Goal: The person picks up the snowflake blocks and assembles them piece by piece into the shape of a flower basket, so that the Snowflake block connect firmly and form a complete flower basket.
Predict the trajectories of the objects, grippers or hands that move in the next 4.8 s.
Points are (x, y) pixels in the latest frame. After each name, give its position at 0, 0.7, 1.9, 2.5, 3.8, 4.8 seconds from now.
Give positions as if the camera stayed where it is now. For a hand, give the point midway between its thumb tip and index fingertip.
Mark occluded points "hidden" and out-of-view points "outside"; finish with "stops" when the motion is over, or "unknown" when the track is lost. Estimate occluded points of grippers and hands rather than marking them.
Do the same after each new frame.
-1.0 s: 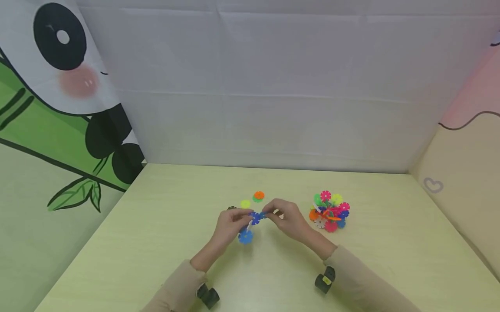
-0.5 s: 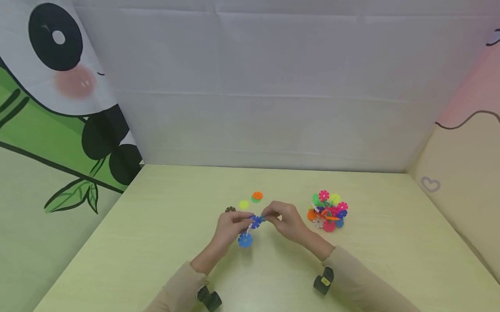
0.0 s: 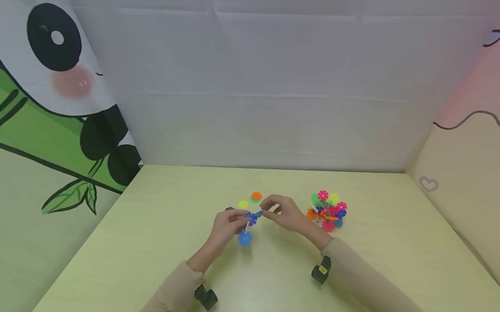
blue and white snowflake block chain: (251, 221) (241, 224) (250, 223) (254, 225) (246, 224) (241, 225)
orange snowflake block: (256, 196) (256, 196) (272, 210) (271, 216) (261, 214) (253, 213)
left hand: (242, 216) (230, 221) (241, 220) (245, 221) (237, 220) (230, 221)
right hand: (255, 210) (252, 191) (264, 207) (263, 213) (257, 206) (251, 200)

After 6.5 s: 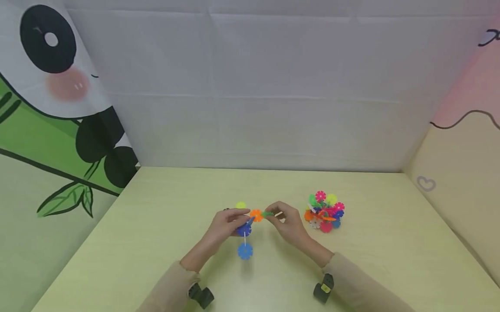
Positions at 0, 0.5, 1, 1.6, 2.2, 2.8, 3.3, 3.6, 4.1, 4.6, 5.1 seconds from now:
blue and white snowflake block chain: (245, 231) (245, 233) (244, 232) (218, 221) (220, 222) (233, 230) (240, 235) (241, 236) (243, 237) (245, 233) (225, 226)
orange snowflake block: (256, 216) (258, 217) (255, 215) (229, 203) (230, 205) (244, 214) (252, 219) (253, 220) (256, 221) (257, 219) (237, 210)
green snowflake block: (268, 214) (269, 215) (266, 214) (238, 200) (240, 202) (253, 212) (262, 219) (262, 219) (265, 222) (266, 218) (245, 209)
purple snowflake block: hidden hidden hidden (239, 226) (244, 225) (269, 213) (272, 218) (274, 219) (274, 222) (274, 218) (254, 207)
left hand: (242, 215) (250, 213) (247, 211) (220, 200) (222, 203) (237, 212) (245, 216) (246, 217) (249, 218) (251, 214) (229, 207)
right hand: (258, 214) (259, 216) (255, 213) (237, 218) (239, 224) (263, 211) (267, 215) (268, 216) (268, 217) (268, 214) (257, 201)

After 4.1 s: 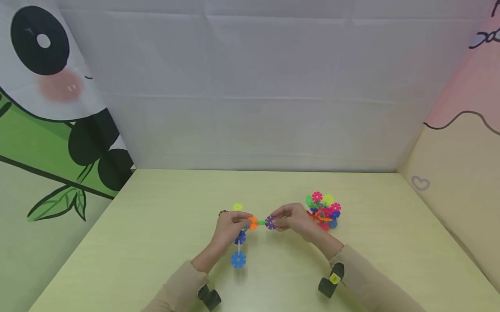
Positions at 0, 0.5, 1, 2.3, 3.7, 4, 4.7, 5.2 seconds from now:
blue and white snowflake block chain: (240, 238) (241, 235) (222, 228) (201, 236) (236, 237) (241, 240) (250, 247) (252, 250)
orange snowflake block: (252, 223) (254, 220) (233, 212) (213, 219) (244, 219) (244, 221) (249, 226) (250, 229)
green snowflake block: (262, 223) (262, 219) (242, 210) (221, 216) (250, 213) (251, 214) (255, 218) (255, 220)
purple snowflake block: (270, 223) (271, 219) (250, 208) (229, 214) (258, 209) (258, 209) (261, 212) (261, 213)
yellow snowflake block: (237, 207) (237, 207) (237, 207) (242, 208) (268, 212) (270, 211) (272, 213) (272, 214)
left hand: (246, 219) (247, 215) (225, 209) (205, 216) (237, 214) (242, 211) (251, 210) (252, 211)
right hand: (265, 218) (265, 215) (254, 202) (237, 209) (262, 213) (263, 211) (266, 213) (266, 214)

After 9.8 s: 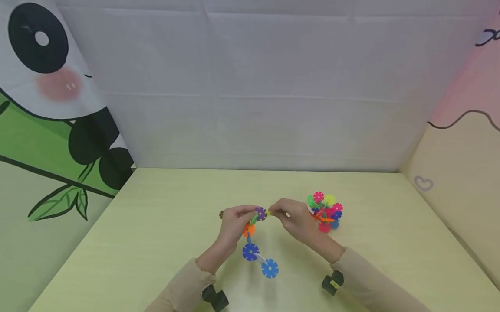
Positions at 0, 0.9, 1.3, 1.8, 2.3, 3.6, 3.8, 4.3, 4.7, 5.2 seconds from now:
blue and white snowflake block chain: (251, 251) (251, 249) (261, 246) (260, 246) (257, 248) (253, 247) (241, 244) (206, 243) (202, 246) (204, 247)
orange snowflake block: (248, 230) (248, 228) (258, 225) (256, 225) (254, 227) (250, 225) (239, 224) (204, 222) (198, 225) (201, 226)
green snowflake block: (254, 220) (253, 217) (262, 214) (260, 214) (258, 216) (255, 213) (244, 212) (208, 212) (203, 214) (205, 216)
purple snowflake block: (261, 213) (259, 210) (269, 207) (268, 207) (266, 209) (261, 206) (250, 205) (215, 204) (209, 206) (212, 208)
yellow snowflake block: (270, 212) (277, 204) (279, 198) (279, 201) (275, 204) (270, 202) (261, 203) (226, 200) (220, 202) (222, 204)
left hand: (251, 212) (249, 209) (258, 205) (257, 206) (255, 207) (252, 204) (241, 203) (205, 201) (199, 204) (203, 206)
right hand: (263, 211) (269, 204) (272, 197) (273, 200) (268, 205) (263, 203) (261, 201) (232, 204) (222, 208) (222, 212)

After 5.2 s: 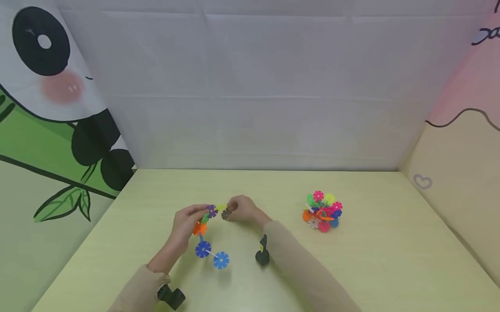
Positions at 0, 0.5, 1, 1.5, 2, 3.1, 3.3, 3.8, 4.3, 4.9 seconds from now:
blue and white snowflake block chain: (203, 250) (213, 251) (228, 255) (233, 257) (236, 256) (239, 228) (242, 229) (248, 214) (249, 210) (242, 208)
orange snowflake block: (200, 229) (210, 231) (226, 233) (232, 236) (238, 234) (248, 209) (253, 211) (265, 202) (268, 200) (258, 197)
green snowflake block: (205, 219) (216, 220) (233, 224) (239, 226) (243, 226) (257, 208) (263, 212) (275, 203) (277, 203) (268, 200)
purple snowflake block: (212, 211) (223, 213) (240, 216) (246, 219) (251, 219) (267, 205) (272, 210) (284, 204) (287, 207) (276, 201)
yellow snowflake block: (221, 207) (232, 210) (250, 215) (256, 217) (261, 219) (275, 211) hidden hidden hidden (281, 209)
brown snowflake block: (227, 214) (245, 212) (263, 214) (266, 218) (268, 219) (280, 216) (285, 223) (292, 221) (293, 223) (284, 215)
left hand: (202, 209) (213, 211) (230, 214) (237, 215) (243, 215) (246, 208) (251, 212) (247, 213) (247, 213) (238, 213)
right hand: (221, 214) (238, 211) (257, 212) (259, 215) (262, 215) (271, 204) (265, 210) (276, 204) (279, 207) (318, 196)

